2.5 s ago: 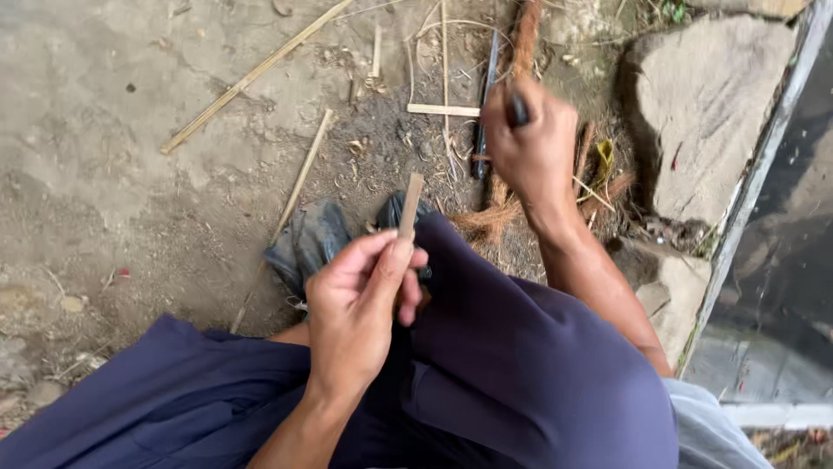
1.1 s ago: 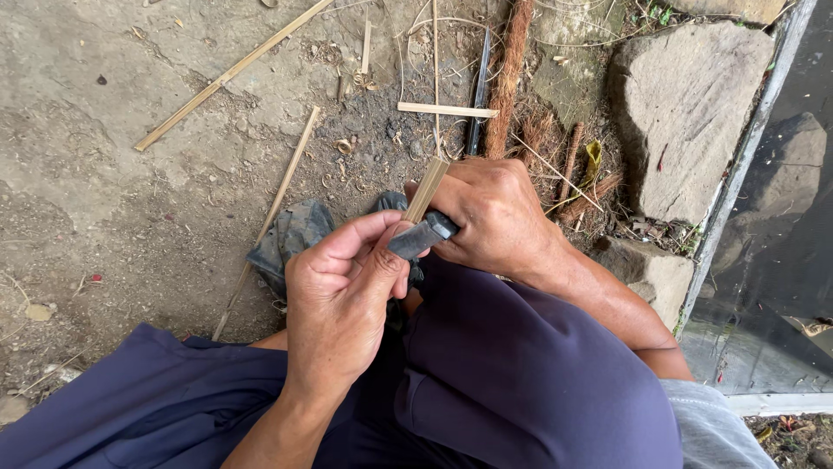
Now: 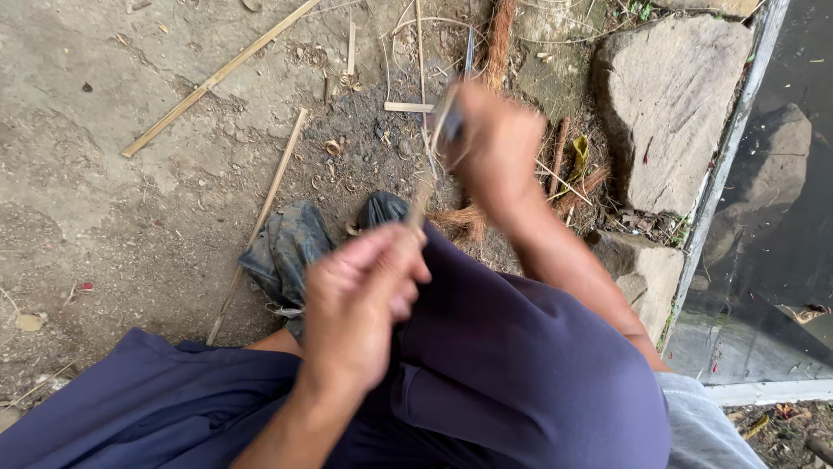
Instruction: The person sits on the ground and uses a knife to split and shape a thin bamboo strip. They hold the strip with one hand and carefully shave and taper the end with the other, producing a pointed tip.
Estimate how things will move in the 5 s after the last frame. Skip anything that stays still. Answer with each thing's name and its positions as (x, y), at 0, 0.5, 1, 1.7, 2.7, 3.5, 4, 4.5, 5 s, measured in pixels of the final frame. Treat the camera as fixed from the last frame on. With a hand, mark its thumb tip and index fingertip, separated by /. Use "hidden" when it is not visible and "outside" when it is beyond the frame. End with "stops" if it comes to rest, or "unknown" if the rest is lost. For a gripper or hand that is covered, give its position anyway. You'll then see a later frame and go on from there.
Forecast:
thin flat bamboo strip: (418, 214) (402, 191) (390, 194) (385, 212) (424, 242) (441, 231) (411, 243) (424, 229) (427, 234)
knife with dark blade: (450, 126) (417, 215) (420, 162) (435, 211) (427, 241) (433, 243) (539, 156) (433, 273) (434, 273)
left hand: (406, 233)/(426, 222) (394, 227)/(405, 208) (395, 225)/(414, 215) (377, 247)/(387, 226) (409, 280)/(416, 250) (421, 274)/(430, 258) (403, 272)/(416, 257) (412, 268)/(429, 251) (409, 279)/(425, 263)
right hand: (452, 90)/(436, 106) (405, 201)/(426, 192) (421, 122)/(421, 129) (436, 220)/(423, 207) (433, 242)/(436, 245) (438, 248)/(437, 244) (538, 156)/(511, 168) (435, 292)/(424, 225) (429, 290)/(426, 227)

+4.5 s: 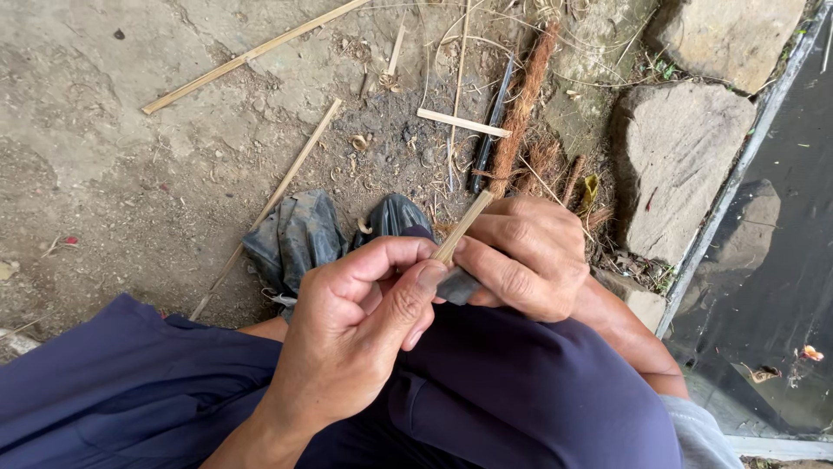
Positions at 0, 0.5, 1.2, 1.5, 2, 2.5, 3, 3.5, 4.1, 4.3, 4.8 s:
thin flat bamboo strip: (453, 241) (453, 246) (452, 247) (442, 239) (433, 225) (401, 206) (403, 225) (418, 250) (423, 253) (417, 245) (419, 242)
knife with dark blade: (459, 285) (457, 285) (453, 277) (442, 270) (429, 254) (433, 240) (416, 260) (427, 281) (426, 285) (419, 275) (416, 272)
left hand: (436, 278)/(453, 263) (430, 287)/(446, 275) (433, 279)/(430, 247) (427, 277)/(429, 244) (416, 260)/(415, 227) (401, 238)/(412, 212) (395, 261)/(408, 268) (400, 279)/(423, 301) (414, 294)/(428, 299) (412, 287)/(426, 286) (411, 280)/(419, 274)
right hand: (459, 305)/(458, 237) (449, 301)/(455, 239) (440, 293)/(458, 238) (432, 284)/(455, 233) (427, 267)/(438, 226) (446, 232)/(436, 200) (427, 250)/(417, 211) (415, 276)/(421, 228) (413, 298)/(418, 243) (413, 288)/(423, 235) (413, 283)/(420, 239)

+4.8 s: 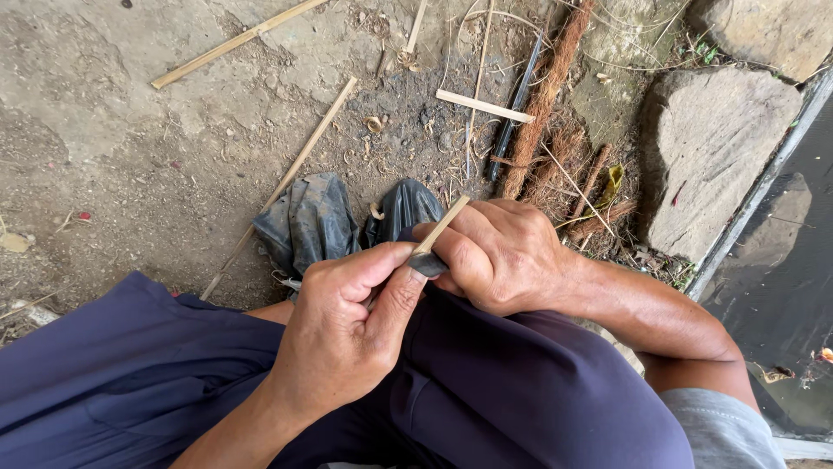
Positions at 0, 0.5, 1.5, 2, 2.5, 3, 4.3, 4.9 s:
thin flat bamboo strip: (433, 234) (437, 248) (446, 259) (448, 244) (437, 236) (440, 234) (414, 200) (437, 224)
knife with dark blade: (429, 264) (451, 284) (447, 293) (453, 278) (449, 271) (448, 267) (486, 209) (444, 261)
left hand: (424, 273)/(433, 267) (415, 275)/(433, 308) (415, 285)/(436, 309) (432, 282)/(452, 291) (429, 283)/(445, 274) (432, 278)/(445, 274) (418, 238)/(429, 219) (428, 266)/(432, 268)
right hand: (425, 275)/(435, 230) (440, 294)/(440, 232) (427, 294)/(435, 243) (438, 287)/(447, 232) (437, 285)/(450, 230) (440, 269)/(450, 223) (451, 216)/(446, 196) (424, 258)/(429, 207)

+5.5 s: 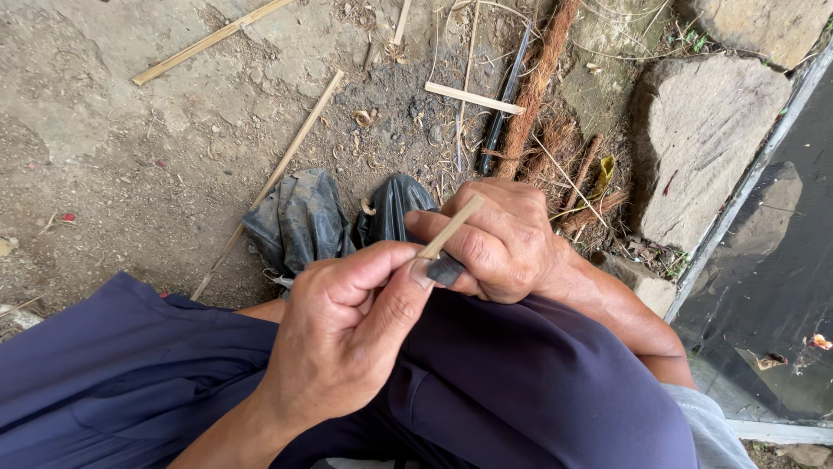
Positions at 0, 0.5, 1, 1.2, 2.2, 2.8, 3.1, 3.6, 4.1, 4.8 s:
thin flat bamboo strip: (440, 241) (429, 234) (421, 213) (396, 201) (438, 219) (442, 240) (443, 240) (425, 221) (434, 227) (416, 201)
knife with dark blade: (445, 270) (429, 265) (421, 243) (468, 231) (433, 232) (447, 249) (449, 267) (487, 244) (449, 264) (429, 224)
left hand: (426, 272)/(436, 274) (422, 272)/(430, 261) (412, 251)/(422, 249) (393, 232)/(408, 239) (412, 262)/(429, 289) (427, 273)/(439, 299) (431, 275)/(441, 291) (418, 257)/(435, 273) (416, 267)/(438, 289) (410, 237)/(419, 237)
right hand: (415, 258)/(420, 217) (413, 269)/(412, 217) (417, 246)/(412, 211) (457, 238)/(446, 218) (443, 235)/(442, 237) (442, 262)/(450, 247) (451, 276)/(447, 232) (472, 232)/(460, 202) (429, 251)/(428, 217) (430, 222)/(421, 190)

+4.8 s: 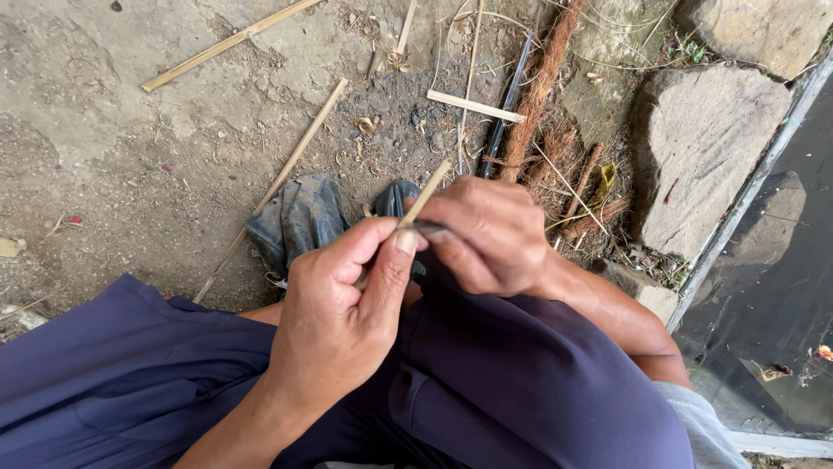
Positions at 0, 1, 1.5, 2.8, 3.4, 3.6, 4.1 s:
thin flat bamboo strip: (416, 207) (405, 199) (416, 205) (398, 197) (409, 203) (404, 202) (415, 217)
knife with dark blade: (429, 229) (458, 208) (469, 219) (435, 226) (489, 196) (455, 210) (424, 246)
left hand: (411, 243)/(419, 242) (403, 235)/(416, 215) (408, 237)/(413, 223) (389, 227)/(410, 219) (398, 233)/(417, 235) (396, 233)/(415, 231) (394, 252)/(415, 259)
right hand: (431, 227)/(422, 196) (416, 221)/(428, 201) (423, 230)/(437, 216) (437, 214)/(431, 177) (449, 213)/(446, 166) (434, 211)/(436, 179) (414, 246)/(415, 196)

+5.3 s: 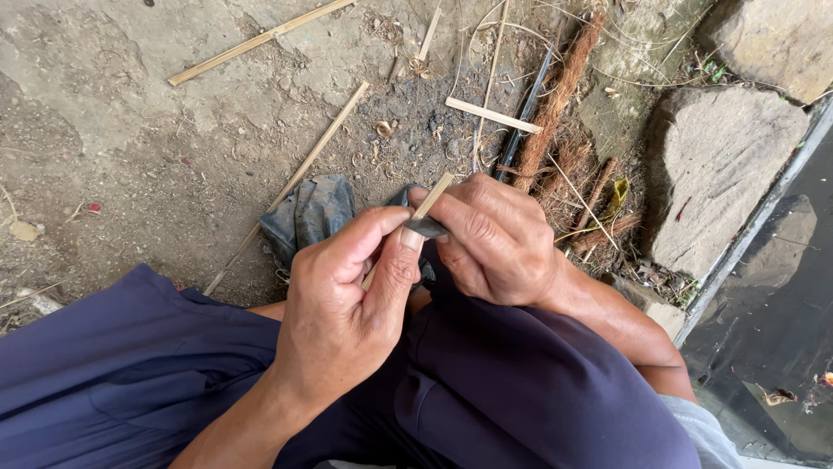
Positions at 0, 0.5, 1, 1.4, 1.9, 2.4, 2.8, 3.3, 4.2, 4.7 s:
thin flat bamboo strip: (427, 205) (423, 197) (423, 197) (417, 198) (441, 227) (462, 244) (449, 230) (437, 219) (441, 209) (423, 218)
knife with dark blade: (428, 228) (435, 230) (428, 228) (420, 224) (448, 252) (460, 271) (447, 256) (435, 249) (437, 230) (449, 238)
left hand: (418, 238)/(426, 229) (411, 233)/(419, 200) (403, 235)/(416, 206) (402, 229)/(401, 197) (420, 256)/(428, 231) (441, 265)/(444, 246) (429, 254)/(425, 227) (423, 251)/(425, 220) (434, 243)/(428, 216) (423, 248)/(421, 212)
right hand: (440, 222)/(428, 192) (445, 224)/(442, 184) (438, 220)/(434, 186) (433, 227)/(429, 185) (447, 231)/(446, 207) (454, 251)/(453, 225) (438, 237)/(444, 215) (433, 229)/(436, 202) (441, 232)/(447, 193) (460, 244)/(458, 195)

